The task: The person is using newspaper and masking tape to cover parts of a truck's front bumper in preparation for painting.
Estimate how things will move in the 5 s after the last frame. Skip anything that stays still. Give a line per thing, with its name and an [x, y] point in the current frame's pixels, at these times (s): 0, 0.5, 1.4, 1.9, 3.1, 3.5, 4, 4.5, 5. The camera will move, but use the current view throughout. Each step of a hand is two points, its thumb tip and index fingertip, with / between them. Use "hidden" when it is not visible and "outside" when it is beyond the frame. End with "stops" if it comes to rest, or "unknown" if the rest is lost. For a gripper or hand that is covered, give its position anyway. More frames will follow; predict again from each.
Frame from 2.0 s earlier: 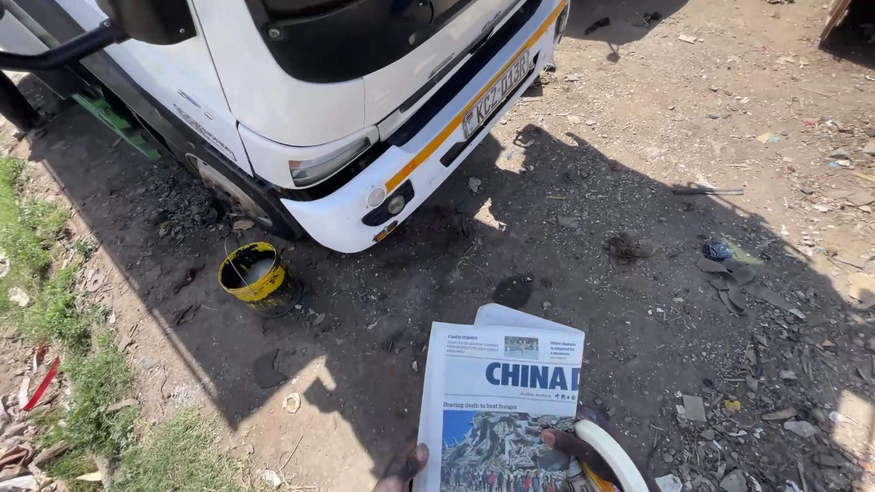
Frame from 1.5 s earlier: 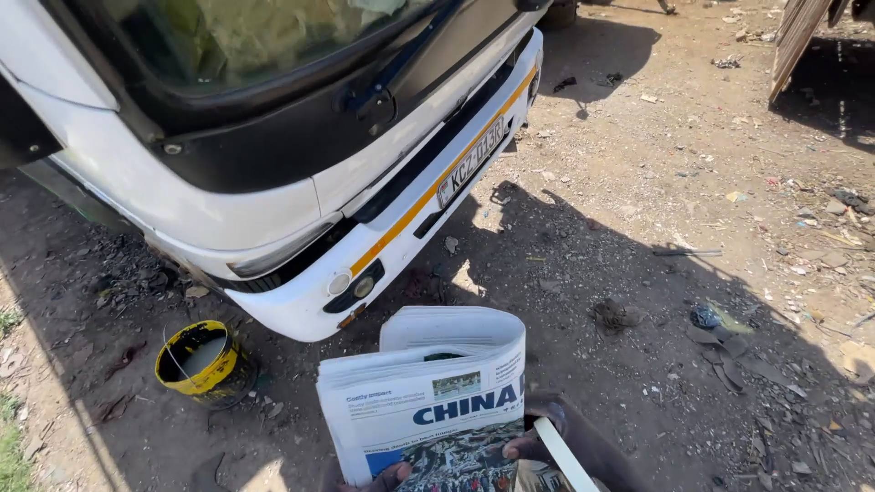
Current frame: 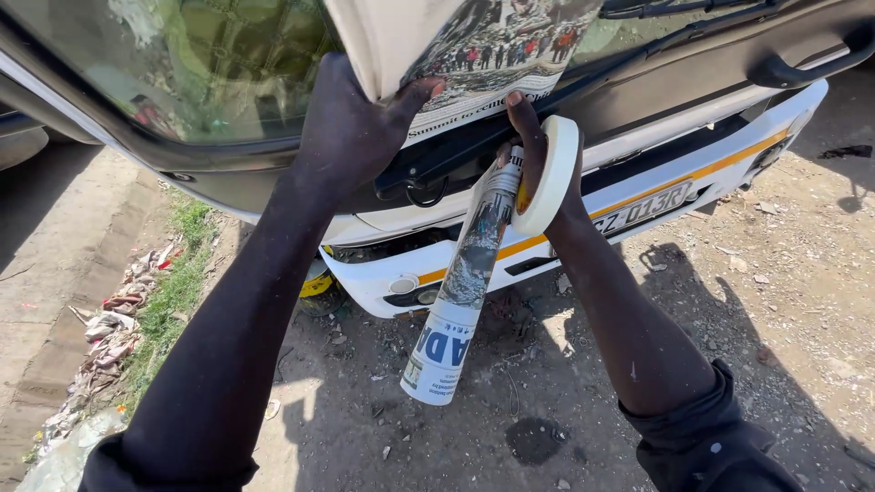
masking tape roll: [545, 175] [593, 173] [631, 319] [668, 473] [559, 488] [561, 491] [599, 488] [651, 472] [606, 470]
thick stack of newspapers: [458, 57] [502, 44] hidden hidden hidden hidden hidden hidden hidden
folded China Daily newspaper section: [465, 280] [520, 261] [554, 330] [550, 403] [503, 436] [518, 433] [527, 439] [558, 420] [553, 408]
left hand: [435, 89]/[409, 85] [458, 97]/[433, 88] [530, 346]/[502, 311] [488, 438]/[469, 428] [533, 459]/[515, 461] [494, 456]/[491, 455] [515, 442]/[501, 431] [522, 417]/[511, 417] [530, 430]/[525, 415]
right hand: [514, 105]/[507, 119] [538, 121]/[547, 109] [597, 246]/[588, 245] [634, 404]/[645, 377] [526, 445]/[529, 437] [534, 445]/[533, 439] [575, 443]/[577, 440] [610, 421]/[623, 418] [592, 407]/[580, 420]

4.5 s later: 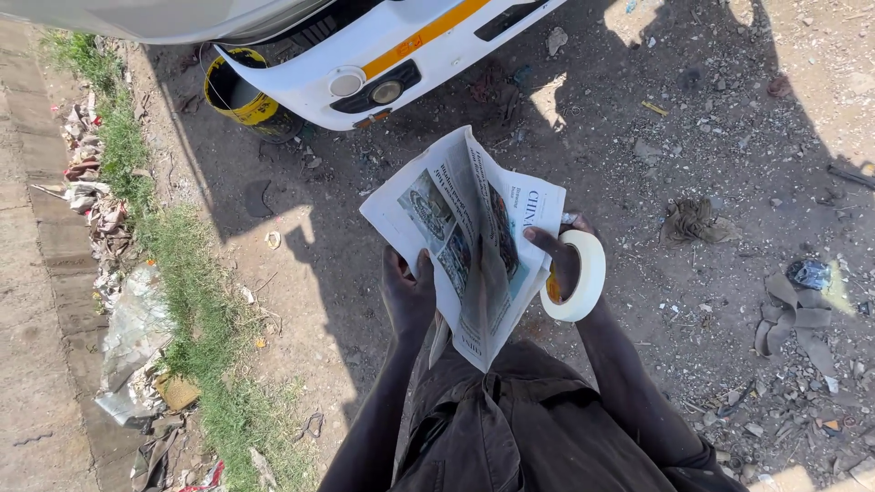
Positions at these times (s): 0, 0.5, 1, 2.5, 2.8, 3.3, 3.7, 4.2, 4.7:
masking tape roll: [573, 275] [525, 283] [460, 337] [418, 209] [422, 214] [418, 203] stops
folded China Daily newspaper section: [465, 243] [465, 229] [439, 280] [380, 233] [376, 242] [390, 240] stops
left hand: [422, 251]/[413, 253] [446, 258]/[442, 242] [415, 313]/[418, 303] [359, 204]/[358, 196] [373, 209]/[373, 206] [378, 209]/[377, 204] stops
right hand: [523, 231]/[544, 221] [503, 218]/[495, 235] [443, 283]/[453, 272] [390, 207]/[393, 190] [404, 213]/[406, 193] [403, 202]/[408, 196] [398, 197]/[404, 197] [397, 198]/[398, 195] [400, 204]/[396, 195]

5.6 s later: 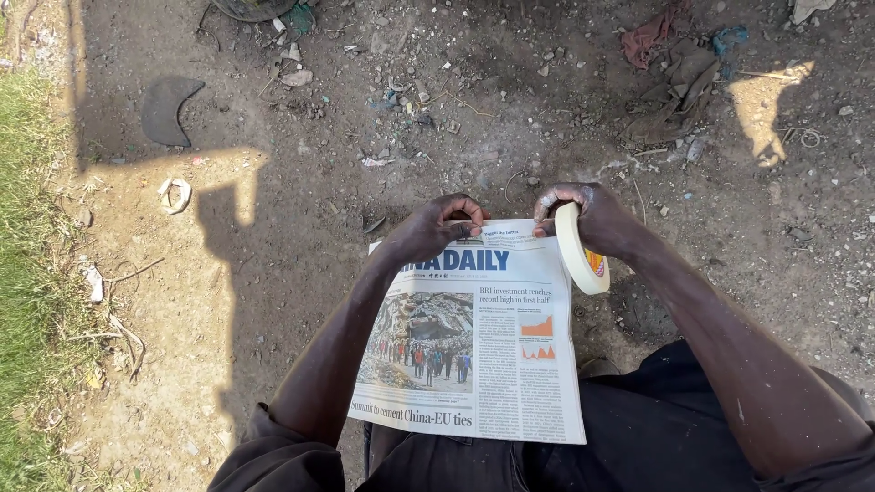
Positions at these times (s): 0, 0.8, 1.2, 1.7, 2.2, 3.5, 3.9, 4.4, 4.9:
masking tape roll: [581, 249] [576, 243] [525, 254] [532, 248] [516, 251] [537, 248] [555, 381] hidden hidden
folded China Daily newspaper section: [470, 333] [467, 328] [464, 325] [468, 320] [457, 313] [453, 300] [447, 307] [453, 282] [447, 270]
torn newspaper strip: hidden hidden hidden hidden hidden hidden [485, 322] [578, 426] [614, 448]
left hand: [477, 235]/[480, 229] [468, 236]/[466, 235] [473, 222]/[473, 221] [460, 211]/[466, 208] [462, 199]/[475, 197] [447, 187]/[461, 178] [441, 205]/[450, 198] [411, 193]/[415, 190] [464, 281]/[463, 260]
right hand: [538, 234]/[535, 216] [533, 221]/[532, 204] [497, 223]/[492, 208] [515, 218]/[503, 212] [476, 227]/[484, 210] [510, 220]/[509, 199] [543, 323]/[526, 312] outside outside

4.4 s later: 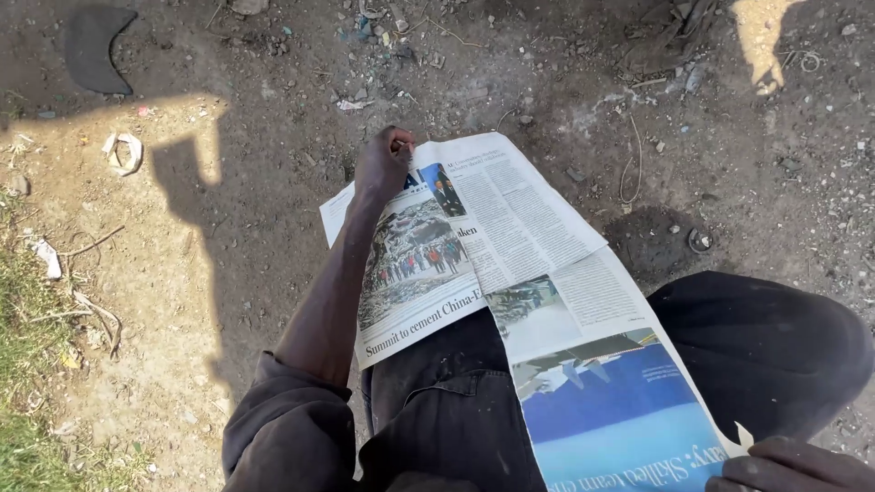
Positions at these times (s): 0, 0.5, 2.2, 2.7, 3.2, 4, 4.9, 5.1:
folded China Daily newspaper section: [458, 246] [457, 237] [461, 227] [454, 211] [499, 90] [540, 128] stops
torn newspaper strip: [602, 383] [632, 396] hidden hidden outside [736, 175] hidden hidden
left hand: [407, 151]/[411, 148] [480, 247]/[477, 225] [485, 308]/[525, 261] [471, 287]/[500, 249] [418, 103]/[419, 78] [709, 193]/[711, 143] unknown
right hand: outside/[724, 478] outside/[743, 491] unknown

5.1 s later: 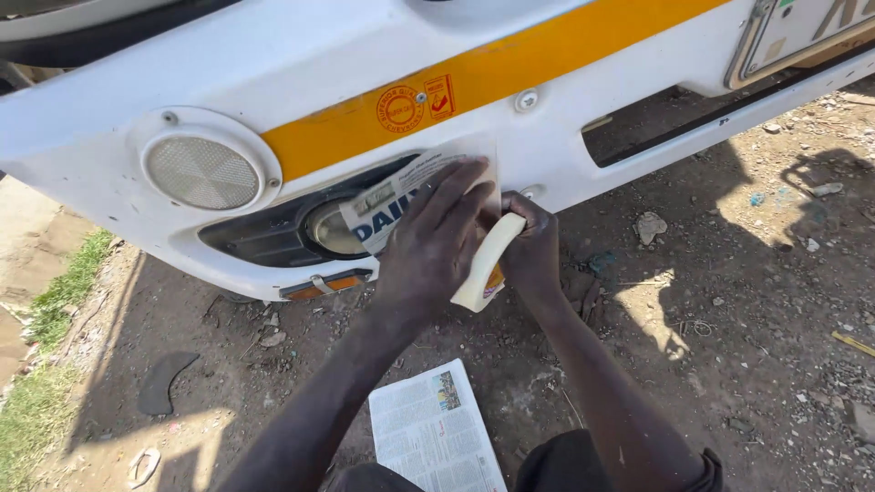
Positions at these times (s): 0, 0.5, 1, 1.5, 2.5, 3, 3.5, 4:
masking tape roll: [488, 262] [557, 255] [509, 252] [488, 262] [491, 236] [500, 244] [499, 242] [494, 240]
torn newspaper strip: [417, 202] [450, 210] [430, 220] [406, 229] [407, 212] [424, 212] [413, 217] [406, 219]
left hand: [472, 208]/[494, 182] [484, 196]/[505, 163] [500, 215]/[487, 191] [497, 225]/[477, 200] [477, 254]/[468, 231] [478, 256]/[463, 242] [483, 261]/[470, 246] [478, 253]/[477, 226]
right hand: [475, 215]/[481, 214] [554, 212]/[568, 206] [511, 292]/[544, 271] [484, 326]/[499, 293] [482, 267]/[492, 251] [486, 248]/[498, 226] [493, 240]/[505, 225] [490, 231]/[496, 225]

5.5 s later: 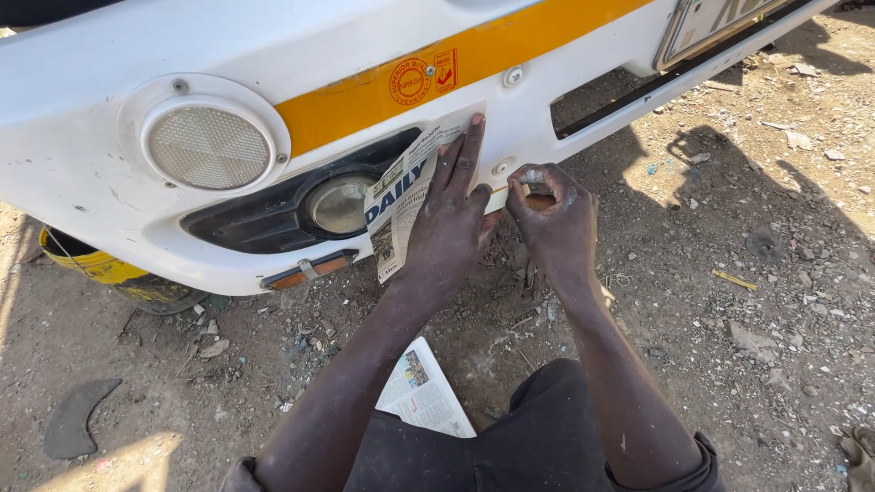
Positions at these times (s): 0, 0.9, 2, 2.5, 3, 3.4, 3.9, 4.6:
masking tape roll: [507, 197] [500, 214] [533, 196] [516, 244] [481, 245] [484, 246] [486, 254] [468, 269]
torn newspaper strip: [417, 186] [429, 164] [463, 164] [462, 211] [460, 215] [457, 224] [448, 191] [439, 191]
left hand: [491, 213]/[486, 185] [485, 210]/[488, 191] [517, 160]/[504, 144] [480, 133]/[483, 128] [504, 107]/[499, 104] [479, 112]/[492, 101] [484, 211]/[515, 174] [459, 217]/[503, 196]
right hand: [514, 185]/[513, 182] [518, 214]/[512, 192] [518, 204]/[522, 194] [543, 219]/[524, 202] [495, 197]/[486, 215] [494, 191]/[493, 222] [497, 206]/[488, 209] [472, 243]/[472, 243]

